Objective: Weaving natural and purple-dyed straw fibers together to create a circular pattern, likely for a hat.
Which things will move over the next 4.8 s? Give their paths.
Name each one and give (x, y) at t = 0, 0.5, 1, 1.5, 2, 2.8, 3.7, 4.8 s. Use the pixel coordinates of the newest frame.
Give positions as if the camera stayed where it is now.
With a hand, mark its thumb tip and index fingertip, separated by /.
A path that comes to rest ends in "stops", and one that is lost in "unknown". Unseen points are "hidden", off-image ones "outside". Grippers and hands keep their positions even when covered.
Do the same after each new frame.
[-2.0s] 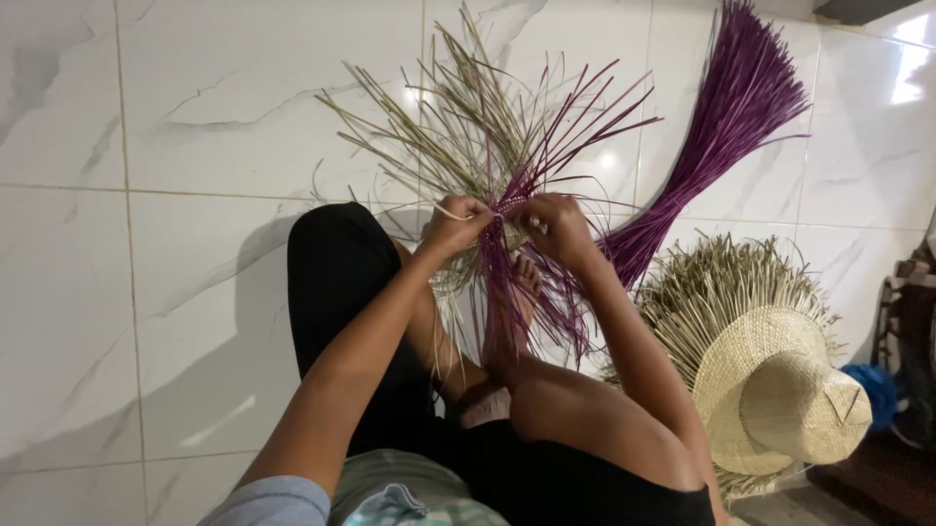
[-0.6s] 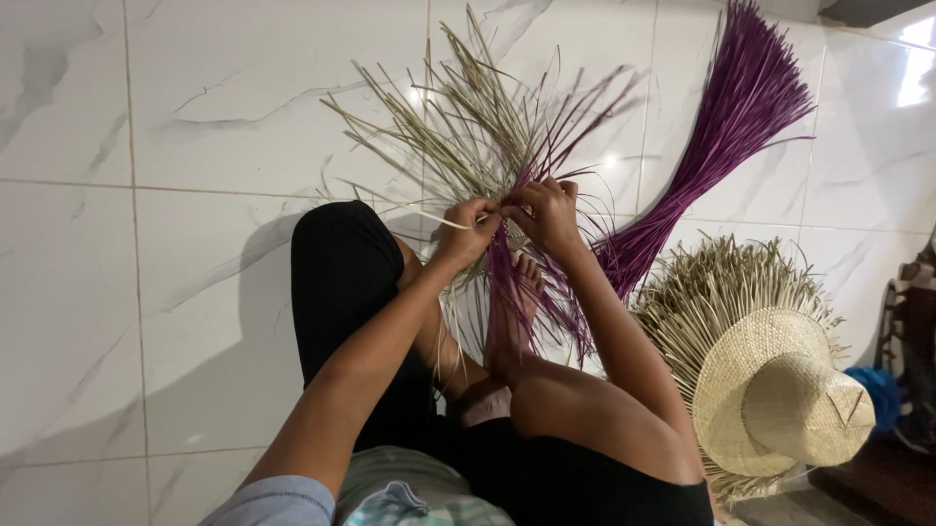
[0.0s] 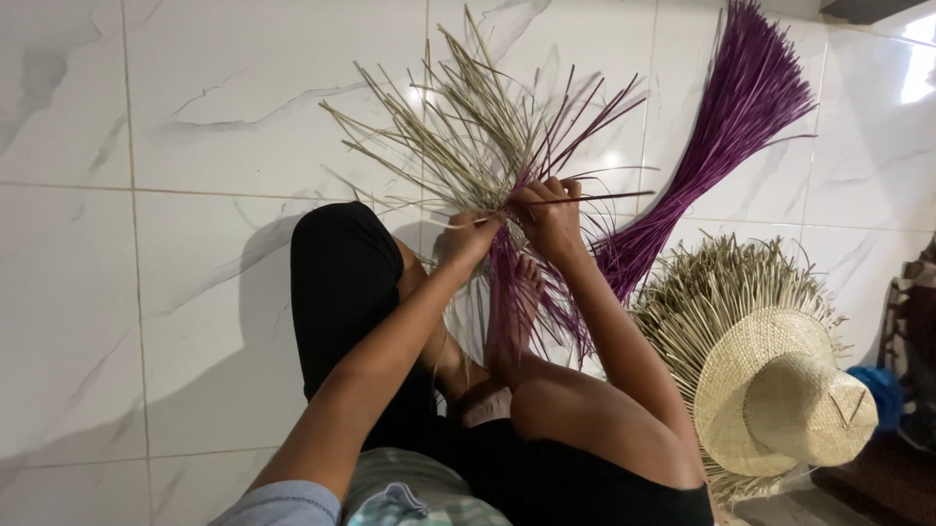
right hand: (506, 205)/(513, 203) (509, 206)/(515, 202) (516, 225)/(508, 218) (512, 218)/(510, 218) (507, 220)/(516, 226) (502, 215)/(502, 207) (504, 233)/(503, 210) (495, 197)/(505, 201)

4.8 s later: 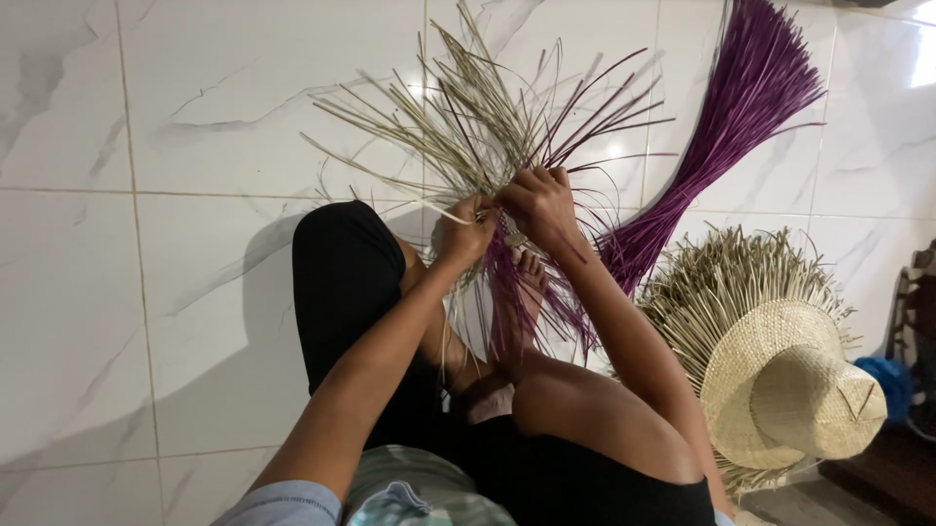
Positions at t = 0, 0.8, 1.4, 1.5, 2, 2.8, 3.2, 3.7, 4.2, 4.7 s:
purple and natural straw weaving: (506, 205) (520, 212) (522, 214) (521, 215) (519, 215) (522, 217) (532, 215) (517, 213) stops
left hand: (490, 213)/(493, 210) (507, 221)/(501, 220) (524, 227)/(512, 224) (520, 227)/(508, 225) (518, 225)/(510, 219) (512, 221)/(507, 218) (507, 216)/(504, 215) (502, 212)/(504, 211) stops
right hand: (495, 195)/(505, 198) (517, 248)/(514, 249) (525, 208)/(516, 203) (522, 212)/(515, 212) (518, 215)/(518, 215) (522, 218)/(524, 216) (453, 239)/(454, 239) (512, 230)/(517, 213) (500, 209)/(509, 202) (512, 217)/(514, 221)

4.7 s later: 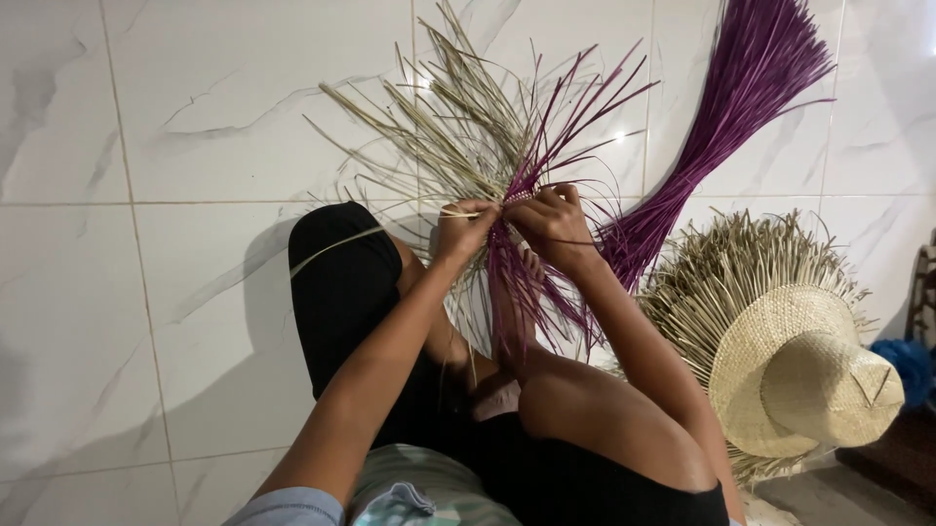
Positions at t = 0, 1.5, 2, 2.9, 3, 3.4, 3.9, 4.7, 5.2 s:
right hand: (507, 213)/(510, 217) (500, 208)/(504, 204) (501, 200)/(511, 201) (508, 205)/(509, 200) (508, 205)/(512, 201) (503, 200)/(520, 202) (493, 211)/(498, 216) (497, 249)/(496, 241) (511, 198)/(509, 191)

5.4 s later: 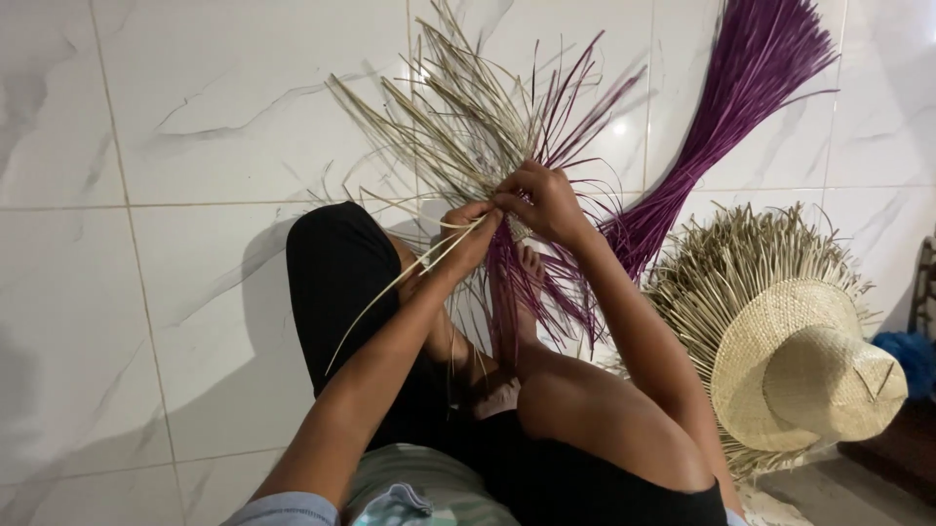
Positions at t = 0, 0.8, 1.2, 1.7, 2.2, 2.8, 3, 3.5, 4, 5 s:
left hand: (499, 214)/(501, 210) (502, 213)/(503, 209) (502, 215)/(506, 211) (503, 212)/(507, 208) (510, 216)/(506, 210) (476, 199)/(474, 194) (434, 176)/(434, 170) (465, 186)/(443, 175) (415, 158)/(408, 155) (501, 200)/(454, 207)
right hand: (495, 199)/(499, 191) (514, 236)/(510, 237) (518, 200)/(521, 206) (534, 193)/(527, 197) (502, 252)/(498, 246) (495, 257)/(491, 251) (495, 264)/(488, 259) (492, 266)/(486, 261) (489, 273)/(485, 272) (493, 291)/(492, 297)

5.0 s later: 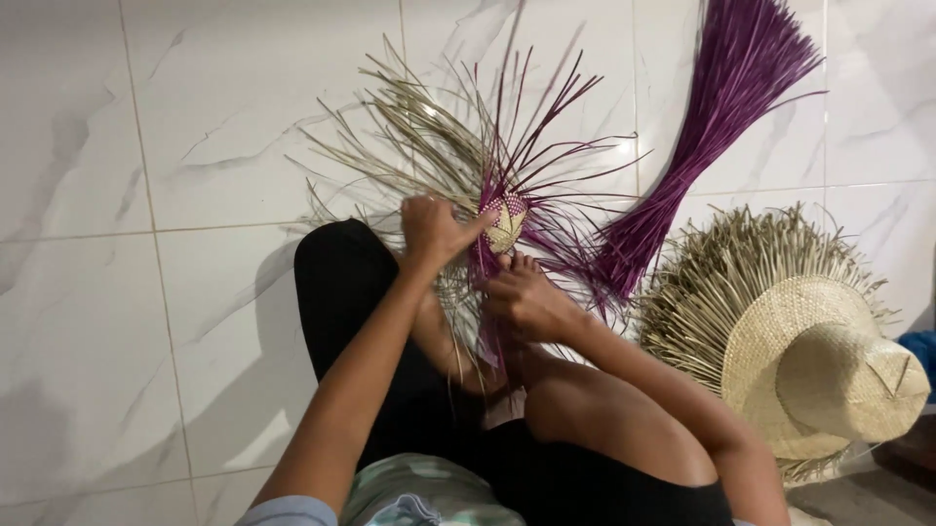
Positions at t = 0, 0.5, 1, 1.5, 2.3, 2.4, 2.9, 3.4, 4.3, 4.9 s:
purple and natural straw weaving: (502, 221) (497, 220) (517, 208) (533, 174) (554, 143) (553, 143) (542, 138) (519, 132) (510, 143) (524, 147)
left hand: (494, 217)/(452, 227) (499, 231)/(480, 227) (521, 219)/(505, 224) (533, 174)/(519, 177) (546, 155)/(536, 157) (540, 152)/(532, 155) (535, 158)/(522, 163) (498, 144)/(487, 150) (494, 145)/(480, 159) (505, 193)/(467, 159)
right hand: (488, 302)/(487, 309) (516, 189)/(495, 169) (528, 169)/(545, 143) (512, 217)/(573, 155) (489, 210)/(560, 147) (494, 205)/(593, 135) (517, 204)/(596, 130) (516, 215)/(521, 185) (490, 223)/(533, 147) (551, 220)/(552, 224)

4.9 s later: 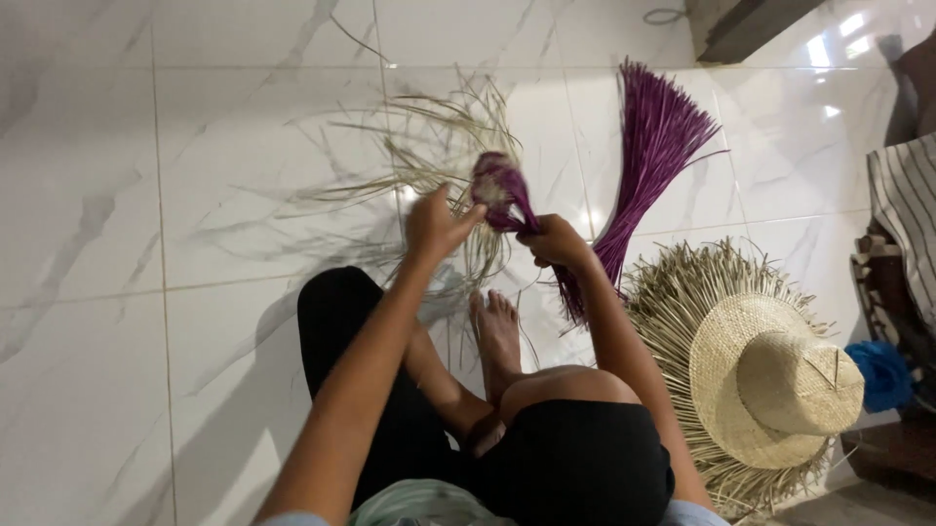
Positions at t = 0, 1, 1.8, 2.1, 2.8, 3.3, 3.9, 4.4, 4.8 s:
purple and natural straw weaving: (494, 186) (490, 172) (500, 186) (472, 219) (509, 249) (503, 256) (505, 275) (503, 258) (507, 277)
left hand: (478, 208)/(448, 190) (500, 236)/(499, 238) (441, 303)/(413, 265) (415, 248)/(495, 259) (450, 188)/(394, 146) (484, 269)/(478, 264) (501, 266)/(496, 264) (483, 255)/(485, 249) (489, 272)/(487, 277)
right hand: (524, 241)/(525, 244) (504, 241)/(516, 242) (513, 244)/(523, 240) (503, 276)/(510, 245) (511, 300)/(539, 275) (511, 295)/(535, 273) (515, 336)/(523, 303) (527, 313)/(531, 285) (524, 355)/(543, 346)

